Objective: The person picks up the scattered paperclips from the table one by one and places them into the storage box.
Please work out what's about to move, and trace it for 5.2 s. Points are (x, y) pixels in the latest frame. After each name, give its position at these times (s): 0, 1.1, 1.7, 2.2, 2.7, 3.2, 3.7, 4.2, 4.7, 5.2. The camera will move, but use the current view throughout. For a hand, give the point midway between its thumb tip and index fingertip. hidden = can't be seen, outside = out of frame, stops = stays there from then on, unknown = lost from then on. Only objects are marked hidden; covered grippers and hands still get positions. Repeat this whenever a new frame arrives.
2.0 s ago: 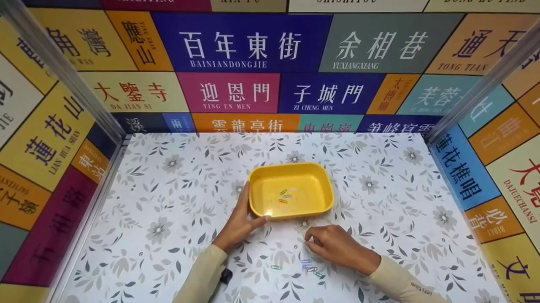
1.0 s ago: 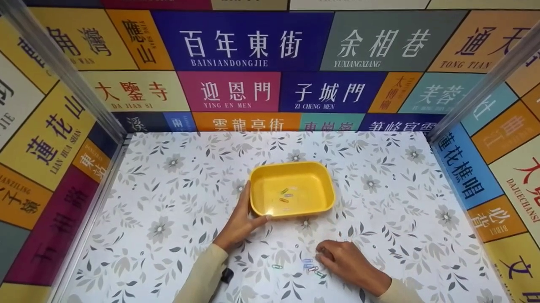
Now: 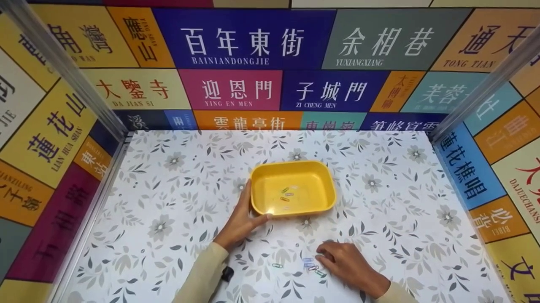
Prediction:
white paperclip: (319, 256) (317, 256) (320, 255) (321, 254) (321, 253) hidden hidden hidden (314, 237) (311, 228)
right hand: (320, 252) (321, 249) (323, 247) (325, 248) (326, 245) (325, 242) (324, 240) (323, 235) (321, 232) (320, 226)

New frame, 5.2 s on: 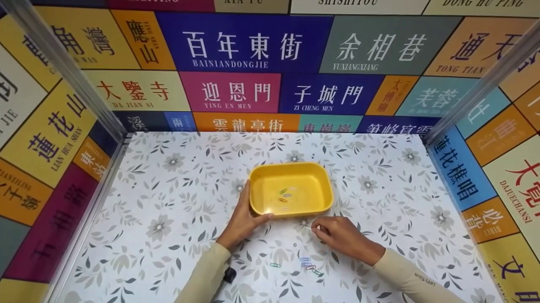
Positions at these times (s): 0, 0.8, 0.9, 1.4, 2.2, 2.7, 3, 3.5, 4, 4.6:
white paperclip: (308, 228) (308, 221) (307, 220) (308, 214) (306, 209) (305, 206) (305, 205) (303, 203) (299, 201) (296, 201)
right hand: (317, 226) (317, 220) (317, 219) (318, 212) (315, 207) (315, 204) (315, 202) (313, 200) (309, 198) (305, 196)

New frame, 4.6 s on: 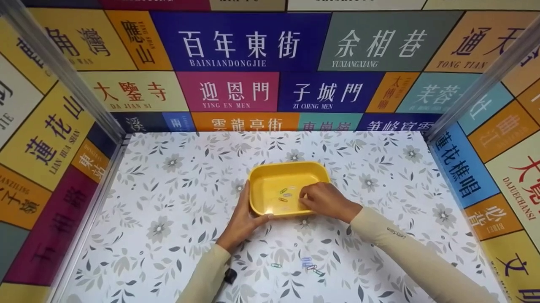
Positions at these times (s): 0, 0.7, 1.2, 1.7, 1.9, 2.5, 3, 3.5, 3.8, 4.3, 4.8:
white paperclip: (296, 200) hidden hidden hidden hidden (285, 208) (285, 208) (285, 208) (285, 208) hidden hidden
right hand: (305, 196) (300, 212) (296, 226) (293, 240) (292, 244) (288, 254) (285, 260) (284, 263) (284, 264) (285, 263) (289, 261)

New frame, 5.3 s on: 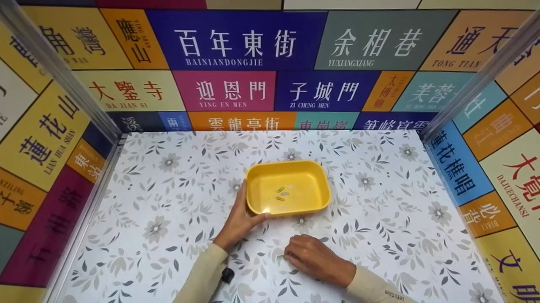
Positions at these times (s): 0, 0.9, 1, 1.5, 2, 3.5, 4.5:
green paperclip: (281, 256) (294, 241) (295, 239) (297, 225) (299, 219) (294, 203) (290, 194)
right hand: (292, 253) (304, 238) (305, 235) (307, 224) (308, 217) (304, 199) (300, 190)

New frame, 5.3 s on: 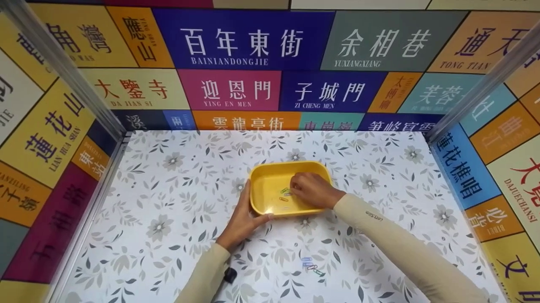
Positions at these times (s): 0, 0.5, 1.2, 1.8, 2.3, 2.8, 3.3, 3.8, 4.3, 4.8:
right hand: (295, 186) (294, 184) (295, 182) (296, 185) (301, 194) (306, 202) (309, 213) (311, 228) (311, 241) (310, 252)

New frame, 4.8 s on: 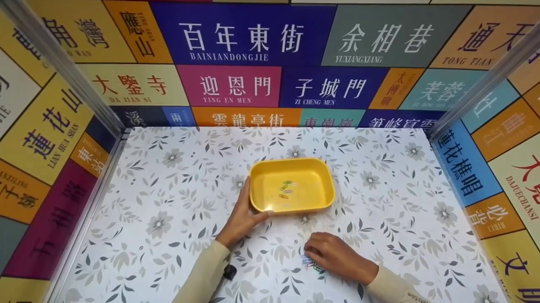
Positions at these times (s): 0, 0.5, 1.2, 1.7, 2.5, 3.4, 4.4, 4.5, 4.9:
blue paperclip: (306, 257) (306, 257) (306, 257) (306, 258) (308, 256) (308, 248) (311, 231) (311, 229) (310, 216)
right hand: (310, 249) (311, 254) (314, 256) (315, 256) (317, 254) (316, 245) (320, 228) (320, 226) (319, 214)

